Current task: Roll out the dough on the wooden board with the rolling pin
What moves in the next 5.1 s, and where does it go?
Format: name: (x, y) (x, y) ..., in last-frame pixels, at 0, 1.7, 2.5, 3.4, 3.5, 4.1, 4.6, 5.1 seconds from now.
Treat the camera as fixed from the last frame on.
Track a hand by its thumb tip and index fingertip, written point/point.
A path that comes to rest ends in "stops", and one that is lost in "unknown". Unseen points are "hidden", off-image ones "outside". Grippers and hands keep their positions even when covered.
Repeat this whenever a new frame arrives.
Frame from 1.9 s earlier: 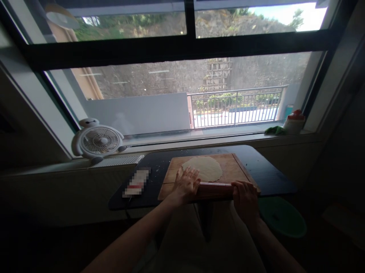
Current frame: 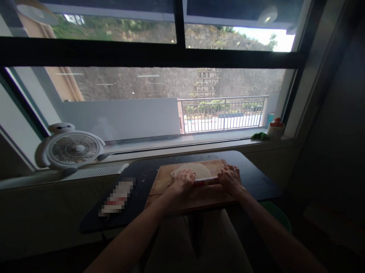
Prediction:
wooden rolling pin with red label: (206, 181) (205, 177) (192, 189) (180, 183) (181, 182) (182, 182) (183, 182) (185, 179)
right hand: (220, 172)/(220, 176) (217, 168)/(217, 171) (207, 169)/(206, 171) (200, 175)/(198, 172) (201, 170)/(200, 169) (202, 175)/(200, 171) (203, 176)/(200, 171) (205, 170)/(203, 167)

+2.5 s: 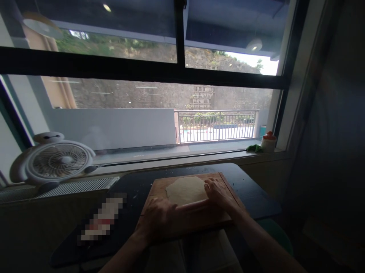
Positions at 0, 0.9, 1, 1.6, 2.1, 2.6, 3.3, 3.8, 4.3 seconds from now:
wooden rolling pin with red label: (190, 206) (177, 200) (178, 199) (179, 198) (180, 198) (182, 195) (183, 194) (187, 192) (188, 195)
left hand: (174, 207)/(170, 213) (159, 192)/(158, 197) (160, 192)/(159, 195) (163, 193)/(163, 194) (165, 194)/(164, 188) (166, 195)/(165, 188) (166, 195)/(166, 189) (171, 189)/(167, 194) (179, 190)/(173, 197)
right hand: (205, 184)/(204, 186) (198, 190)/(196, 187) (199, 185)/(198, 183) (201, 190)/(198, 185) (201, 191)/(198, 186) (204, 184)/(201, 181) (204, 183)/(202, 181) (208, 179)/(205, 177) (205, 181)/(200, 177)

